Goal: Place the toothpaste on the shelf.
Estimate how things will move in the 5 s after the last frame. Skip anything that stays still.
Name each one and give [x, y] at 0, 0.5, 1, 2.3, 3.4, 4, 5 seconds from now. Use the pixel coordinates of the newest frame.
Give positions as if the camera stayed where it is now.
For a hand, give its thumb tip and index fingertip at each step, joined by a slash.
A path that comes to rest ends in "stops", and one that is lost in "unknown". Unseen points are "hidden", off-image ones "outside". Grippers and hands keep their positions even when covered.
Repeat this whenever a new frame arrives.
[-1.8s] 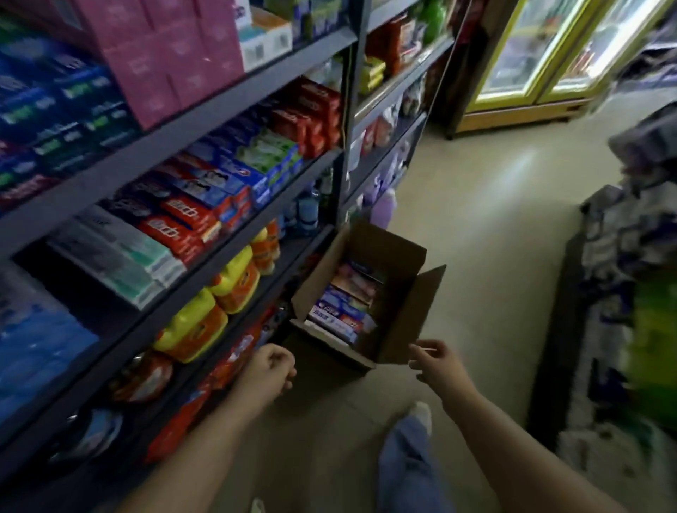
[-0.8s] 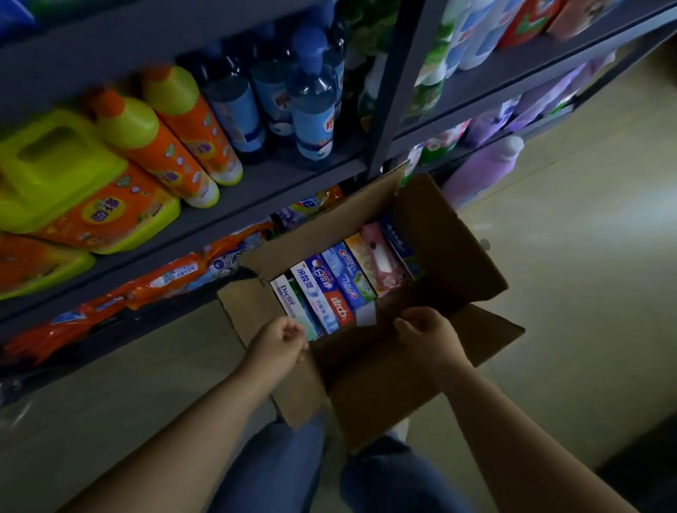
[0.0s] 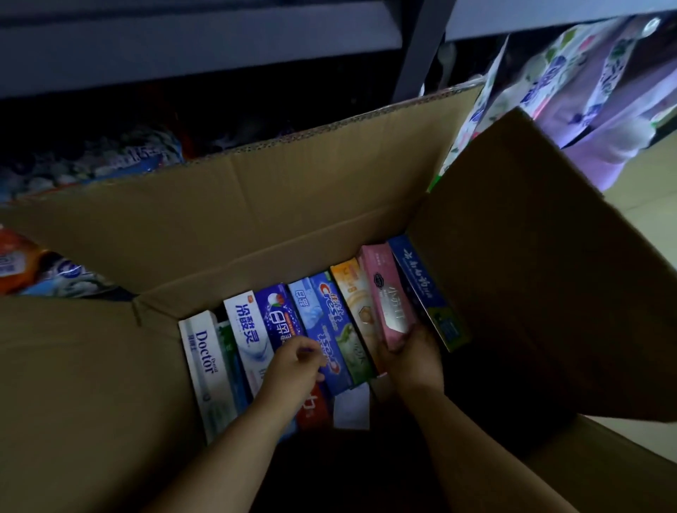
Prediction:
pink toothpaste box: [386, 295] [333, 331] [322, 355] [394, 311] stops
white and blue toothpaste box: [252, 344] [252, 344] [252, 344] [258, 361] [147, 436] [114, 456] [140, 432]
left hand: [315, 350]/[324, 350] [342, 347]/[336, 346] [326, 368]/[322, 355] [246, 404]/[243, 398] [150, 459]/[161, 424] outside/[145, 430] [140, 457]/[160, 408]
right hand: [373, 340]/[406, 325] [338, 400]/[357, 368] [326, 409]/[338, 357] [264, 425]/[287, 391] [283, 452]/[267, 387] [267, 429]/[288, 387] [181, 481]/[189, 398]

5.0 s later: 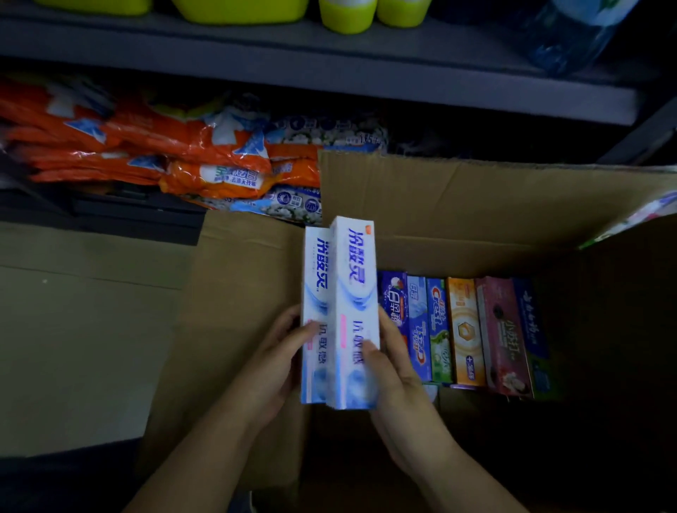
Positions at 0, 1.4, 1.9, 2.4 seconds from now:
white and blue toothpaste box: [315, 314] hidden [293, 318] [295, 326]
white and blue toothpaste box: [354, 313] hidden [284, 312] [280, 316]

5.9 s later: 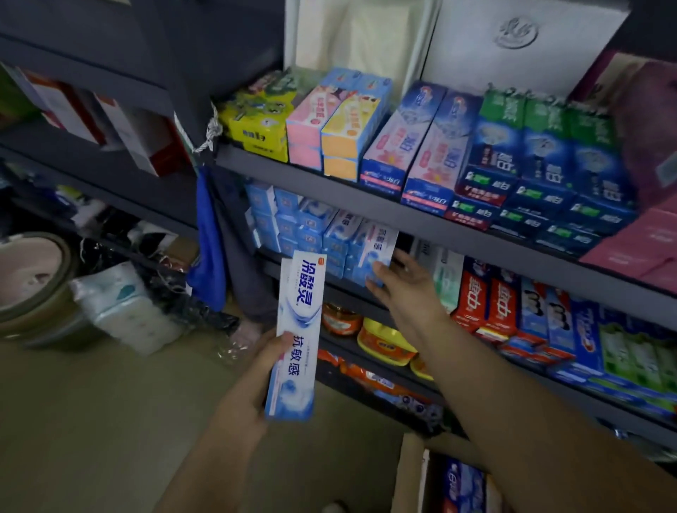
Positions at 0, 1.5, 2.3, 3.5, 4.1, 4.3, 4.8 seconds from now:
white and blue toothpaste box: hidden [307, 335] [287, 339] [310, 218] [310, 208] [310, 208] hidden
white and blue toothpaste box: [297, 334] [340, 332] [376, 229] [370, 227] [370, 227] [370, 227] hidden
white and blue toothpaste box: [374, 252] [361, 240] [361, 240] hidden hidden hidden hidden
left hand: [304, 341]/[307, 337] [308, 349]/[311, 332] [294, 353]/[285, 328] [255, 357]/[262, 343] [256, 388]/[265, 378] [304, 414]/[312, 410] outside
right hand: [373, 269]/[387, 255] [330, 376]/[333, 367] [372, 228]/[375, 230] [302, 229]/[305, 242] [331, 237]/[333, 229] [398, 384]/[396, 377] outside

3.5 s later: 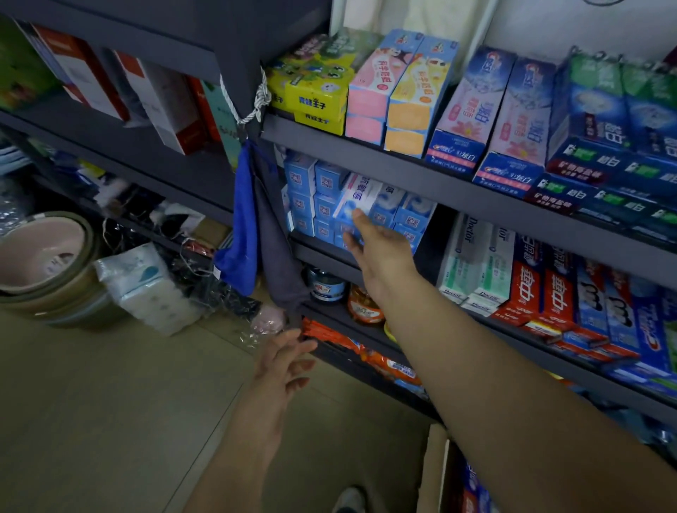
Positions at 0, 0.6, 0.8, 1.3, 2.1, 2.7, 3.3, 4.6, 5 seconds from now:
red and blue toothpaste box: hidden hidden hidden outside [475, 494] [483, 504] [466, 490] outside outside
red and blue toothpaste box: hidden hidden hidden hidden hidden hidden [468, 495] outside outside
left hand: [298, 345]/[305, 331] [299, 376]/[309, 366] [347, 405]/[356, 401] outside [464, 491]/[471, 491] [466, 501]/[466, 495] [468, 507]/[465, 487] outside/[486, 504] unknown
right hand: [351, 210]/[350, 224] [380, 220]/[381, 211] [445, 377]/[443, 370] outside outside outside outside outside unknown

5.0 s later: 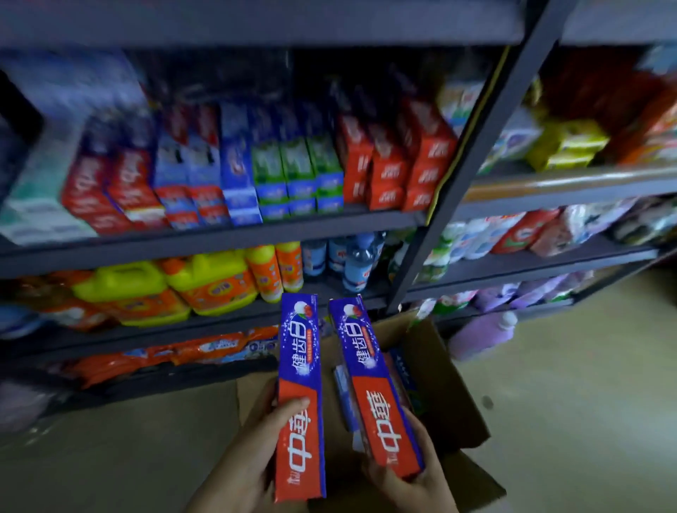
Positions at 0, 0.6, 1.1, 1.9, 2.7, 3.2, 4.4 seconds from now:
red and blue toothpaste box: [290, 396] [246, 295] [194, 262] [224, 269] [389, 156] [413, 128] [399, 113]
red and blue toothpaste box: [363, 368] [418, 230] [405, 153] [395, 142] hidden hidden [393, 152]

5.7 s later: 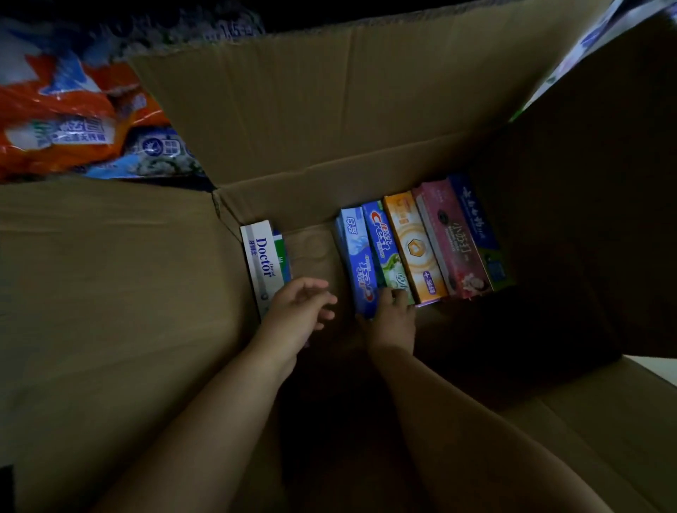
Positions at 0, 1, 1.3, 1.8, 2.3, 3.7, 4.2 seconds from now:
pair of blue Crest toothpaste boxes: [359, 261] [342, 268] [340, 268] [345, 263] [311, 281] [319, 276] [319, 276]
pair of green and blue Crest toothpaste boxes: [387, 252] [387, 252] [387, 252] [387, 252] [387, 252] [383, 246] [377, 262]
left hand: [328, 293]/[332, 284] [322, 288]/[327, 279] [323, 289]/[327, 281] [322, 293]/[326, 285] [339, 279]/[326, 275] [332, 268]/[325, 266] [332, 265]/[327, 266]
right hand: [360, 313]/[384, 287] [354, 313]/[381, 294] [355, 314]/[379, 294] [350, 307]/[370, 302] [313, 354]/[335, 319] [379, 300]/[396, 279] [362, 316]/[392, 290]

